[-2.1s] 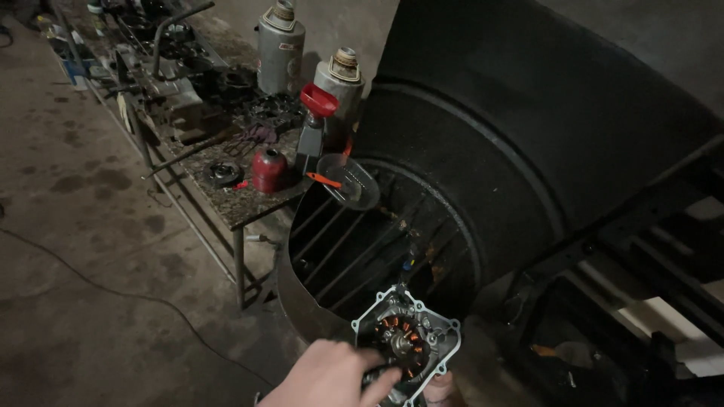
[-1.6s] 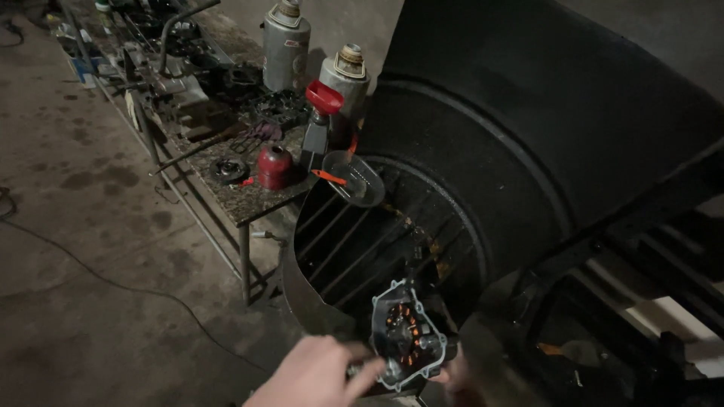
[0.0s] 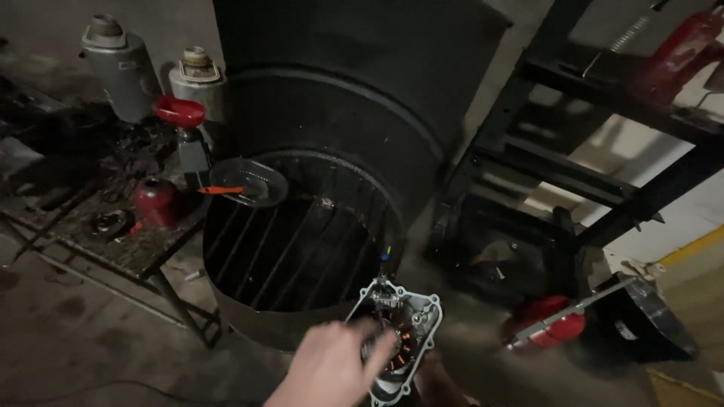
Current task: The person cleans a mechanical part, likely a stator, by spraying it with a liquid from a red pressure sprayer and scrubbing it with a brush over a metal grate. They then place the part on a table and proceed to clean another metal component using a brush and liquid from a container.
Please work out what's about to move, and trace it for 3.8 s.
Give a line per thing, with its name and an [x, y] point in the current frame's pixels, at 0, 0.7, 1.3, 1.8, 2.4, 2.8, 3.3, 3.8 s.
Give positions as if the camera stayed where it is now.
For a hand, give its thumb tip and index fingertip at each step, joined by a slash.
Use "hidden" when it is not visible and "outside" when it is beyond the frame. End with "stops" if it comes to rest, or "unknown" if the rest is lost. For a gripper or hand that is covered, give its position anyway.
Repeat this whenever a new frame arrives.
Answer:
black engine cover with copper stator: hidden [437, 355] [423, 378] outside outside outside outside outside
black air blow gun: [371, 341] outside outside outside outside outside outside outside
left hand: [392, 340]/[375, 344] outside outside outside outside outside outside outside

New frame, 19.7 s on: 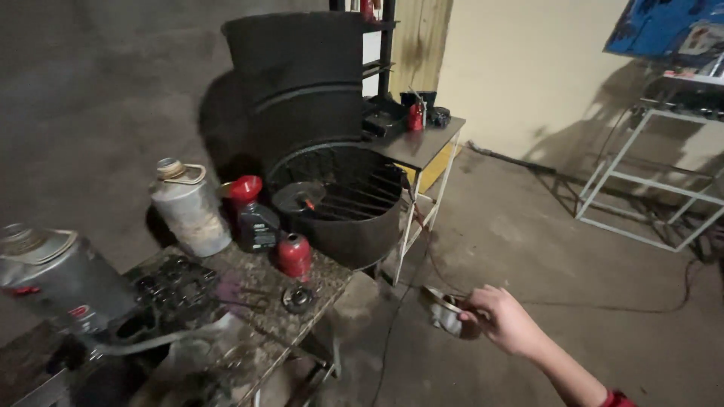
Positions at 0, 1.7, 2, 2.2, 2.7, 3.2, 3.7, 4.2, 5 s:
silver metal engine component: [448, 311] [349, 189] [352, 192] [352, 187] [354, 177] stops
orange-handled brush: [308, 202] [308, 202] [308, 202] [308, 202] [308, 202] [301, 195] [296, 191] [293, 198] [333, 178]
right hand: [460, 317]/[466, 312] [355, 186]/[354, 188] [359, 186]/[356, 190] [360, 186]/[360, 187] [363, 189]/[366, 182] [366, 191]/[366, 186] stops

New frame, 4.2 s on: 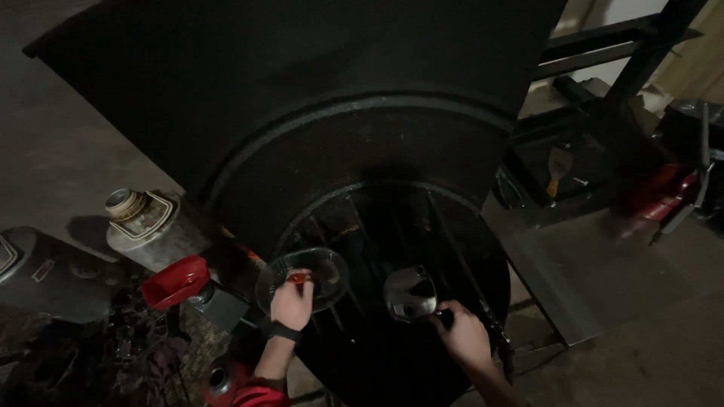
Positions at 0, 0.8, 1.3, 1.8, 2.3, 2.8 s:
orange-handled brush: [302, 277] [371, 282] [396, 293] [373, 297] [377, 316] [391, 337]
left hand: [308, 279]/[307, 272] [382, 284]/[386, 280] [398, 300]/[397, 296] [378, 295]/[378, 293] [374, 318]/[371, 315] [382, 341]/[382, 329]
right hand: [434, 319]/[442, 307] [432, 320]/[440, 310] [454, 354]/[447, 336] [456, 347]/[457, 332] [429, 293]/[428, 290] [437, 291]/[420, 283]

